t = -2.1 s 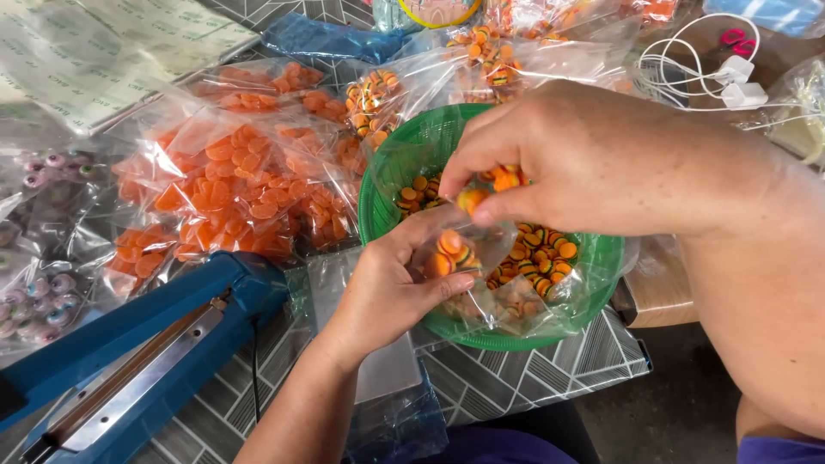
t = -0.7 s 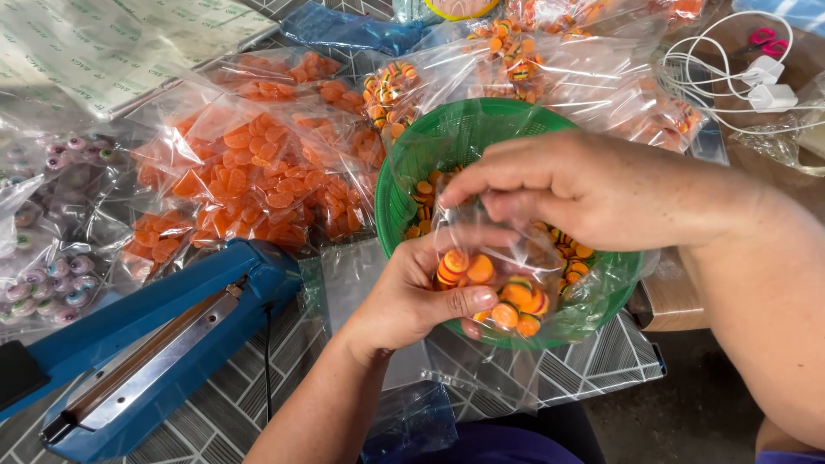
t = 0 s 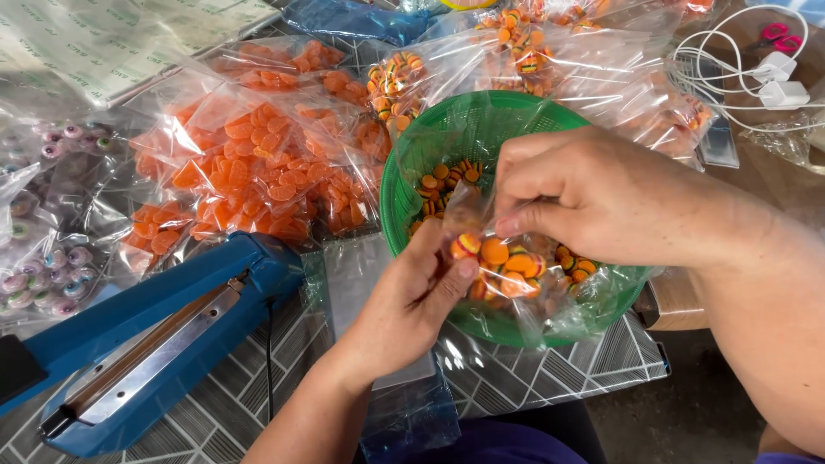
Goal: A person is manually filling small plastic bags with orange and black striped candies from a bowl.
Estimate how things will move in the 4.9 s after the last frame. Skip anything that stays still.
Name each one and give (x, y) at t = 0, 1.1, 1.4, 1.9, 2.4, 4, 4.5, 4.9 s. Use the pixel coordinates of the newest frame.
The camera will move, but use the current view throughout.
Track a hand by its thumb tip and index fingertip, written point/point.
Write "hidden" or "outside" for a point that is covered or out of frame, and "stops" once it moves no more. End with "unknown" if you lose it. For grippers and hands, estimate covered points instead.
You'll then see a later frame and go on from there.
small clear plastic candy bag: (496, 264) (487, 267) (482, 271) (485, 253) (516, 106) (386, 50) stops
small clear plastic candy bag: hidden hidden hidden hidden hidden (358, 315) (373, 319) (444, 422)
left hand: (473, 264)/(480, 246) (481, 279)/(473, 253) (471, 268)/(461, 246) (496, 329)/(488, 275) (364, 263)/(338, 226) (361, 329)/(358, 345) (365, 393)/(390, 370) (457, 428)/(426, 381)
right hand: (498, 223)/(510, 235) (496, 258)/(512, 254) (482, 255)/(478, 243) (498, 204)/(510, 223) (710, 17)/(724, 46) unknown

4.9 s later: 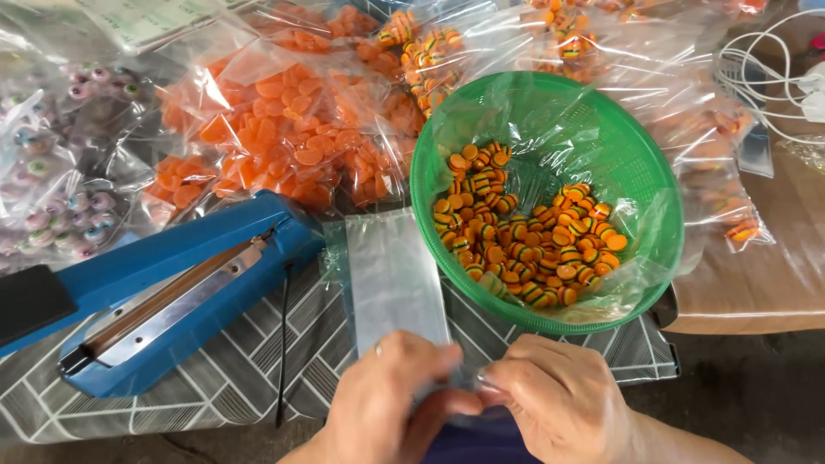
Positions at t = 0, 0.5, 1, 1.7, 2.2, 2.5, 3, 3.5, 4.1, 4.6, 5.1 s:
small clear plastic candy bag: (464, 393) (447, 380) (489, 216) (525, 217) (538, 220) (552, 224) (542, 230) (512, 212) (517, 213) (544, 205) (549, 195)
pair of orange striped candies: hidden hidden hidden (545, 152) (557, 174) (591, 148) (545, 220) (507, 215) (505, 219) (521, 221) (530, 207)
handful of orange striped candies: hidden hidden hidden hidden hidden hidden hidden hidden hidden (682, 57) (555, 184)
left hand: (476, 401)/(451, 350) (381, 329)/(408, 340) (440, 176)/(468, 177) (492, 172)/(507, 173) (505, 172)/(519, 145) (509, 192)/(521, 153) (536, 256)/(530, 162) (509, 248)/(523, 172) (519, 241)/(528, 180) (538, 243)/(542, 181) (552, 225)/(555, 157)
right hand: (490, 381)/(494, 380) (588, 219)/(575, 204) (527, 202)/(508, 205) (551, 159)/(526, 134) (544, 220)/(549, 165) (580, 185)/(581, 141) (571, 181)/(534, 180) (564, 194)/(564, 220) (564, 202)/(547, 207) (676, 110)/(707, 51) (654, 131)/(625, 141)

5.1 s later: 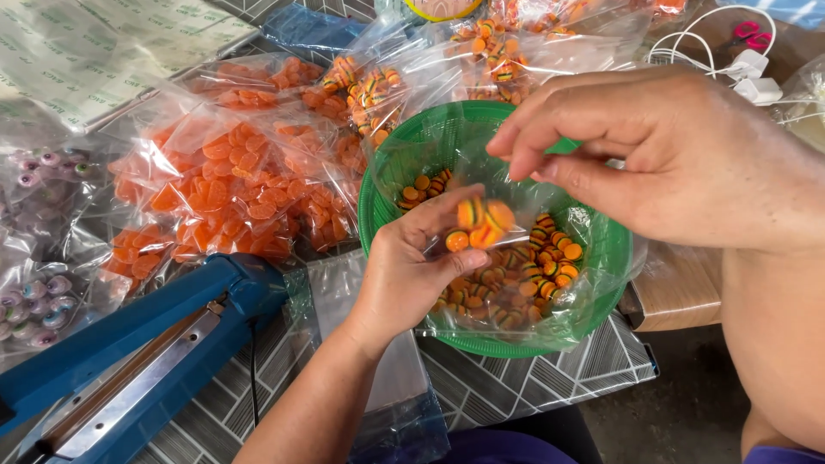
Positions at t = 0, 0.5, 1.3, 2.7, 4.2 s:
small clear plastic candy bag: (483, 226) (468, 243) (367, 241) (385, 247) (389, 249)
handful of orange striped candies: hidden hidden hidden (540, 205) (539, 172)
left hand: (489, 255)/(483, 189) (470, 272)/(476, 227) (377, 283)/(352, 204) (394, 284)/(375, 218) (398, 285)/(381, 219)
right hand: (549, 166)/(523, 179) (535, 185)/(522, 177) (531, 252)/(519, 223) (527, 225)/(522, 213) (542, 174)/(530, 158)

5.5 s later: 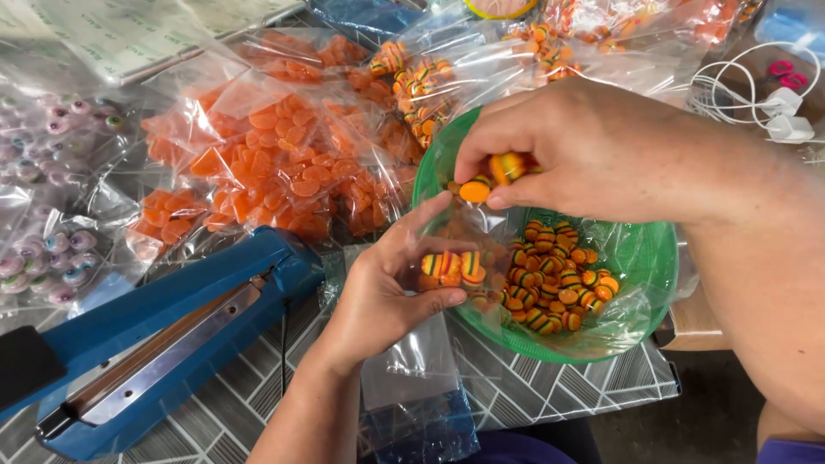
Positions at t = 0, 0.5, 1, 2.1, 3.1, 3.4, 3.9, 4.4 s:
small clear plastic candy bag: (462, 251) (458, 253) (458, 257) (464, 260) (450, 249) (454, 247) (459, 229) (452, 226)
handful of orange striped candies: (494, 177) (473, 181) (488, 205) hidden hidden hidden hidden hidden
left hand: (467, 295)/(445, 197) (465, 295)/(443, 197) (463, 289)/(446, 193) (458, 305)/(454, 213) (456, 271)/(432, 190) (455, 275)/(431, 189) (442, 270)/(442, 201) (433, 262)/(430, 194)
right hand: (488, 205)/(468, 189) (472, 205)/(460, 207) (498, 225)/(488, 232) (460, 225)/(437, 228) (440, 228)/(442, 225) (447, 243)/(436, 233) (577, 240)/(576, 205) (645, 248)/(652, 235)

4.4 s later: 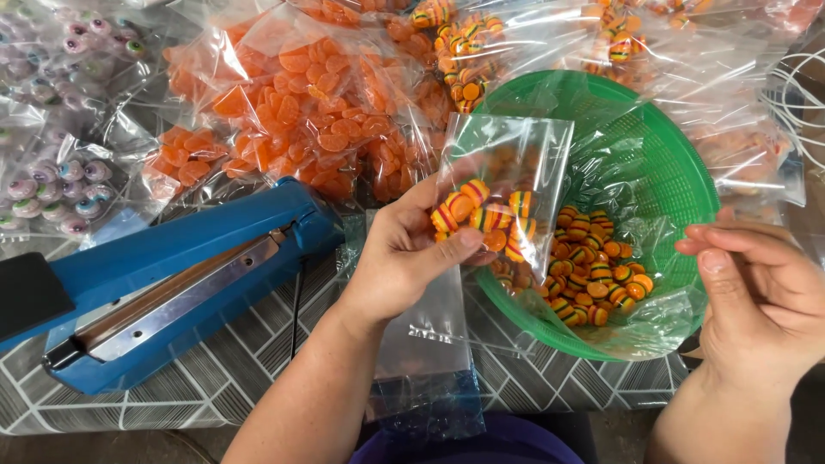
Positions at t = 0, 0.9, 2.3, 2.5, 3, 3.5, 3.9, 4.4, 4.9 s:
small clear plastic candy bag: (500, 200) (496, 216) (561, 18) (548, 16) outside (471, 20) stops
left hand: (476, 236)/(478, 162) (496, 262)/(484, 168) (422, 195)/(408, 152) (423, 196)/(415, 157) (427, 185)/(418, 157) (393, 190)/(411, 171) (422, 384)/(434, 351) (465, 412)/(448, 349) (447, 373)/(441, 375)
right hand: (706, 248)/(717, 235) (664, 262)/(696, 207) outside outside outside (722, 231)/(685, 213) (780, 354)/(755, 331) (697, 384)/(702, 370) outside/(606, 443)

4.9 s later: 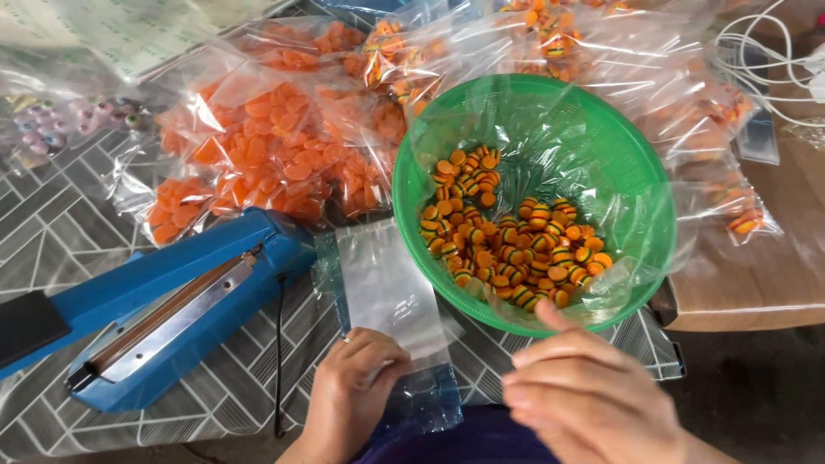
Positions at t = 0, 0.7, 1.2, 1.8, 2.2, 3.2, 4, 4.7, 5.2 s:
small clear plastic candy bag: (393, 299) (460, 394) (460, 394) (431, 326) (474, 265) (446, 263) (497, 247) (513, 275) (496, 279)
pair of orange striped candies: hidden hidden hidden hidden (517, 188) (418, 276) (468, 267) (478, 269) (467, 270)
handful of orange striped candies: hidden hidden hidden hidden hidden hidden (568, 144) (522, 254) (505, 267)
left hand: (414, 364)/(404, 365) (454, 384)/(439, 369) (440, 374)/(443, 377) (410, 307)/(437, 268) (443, 253)/(446, 200) (452, 319)/(451, 280) (479, 311)/(501, 244) (508, 306)/(509, 227) (515, 288)/(499, 246)
right hand: (506, 423)/(509, 398) (482, 376)/(498, 379) (488, 375)/(494, 378) (502, 234)/(481, 238) (524, 199)/(506, 164) (532, 229)/(520, 198) (583, 174)/(566, 122) (534, 248)/(499, 243) (519, 281)/(526, 277)

